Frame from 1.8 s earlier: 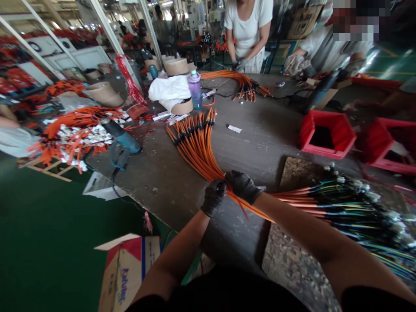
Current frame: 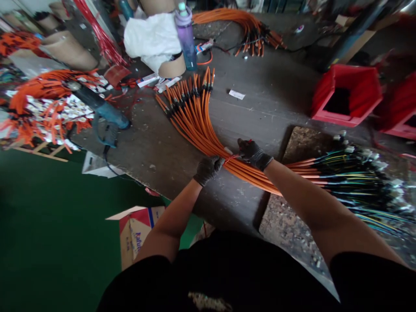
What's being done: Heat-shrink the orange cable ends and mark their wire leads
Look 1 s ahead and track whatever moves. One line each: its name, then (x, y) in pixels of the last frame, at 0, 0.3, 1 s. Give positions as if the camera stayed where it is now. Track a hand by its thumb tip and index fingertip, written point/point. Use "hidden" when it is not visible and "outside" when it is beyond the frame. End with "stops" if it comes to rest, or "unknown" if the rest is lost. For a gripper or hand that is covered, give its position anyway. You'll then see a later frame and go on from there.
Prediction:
left hand: (222, 159)/(219, 166) (227, 166)/(223, 153) (229, 171)/(238, 153)

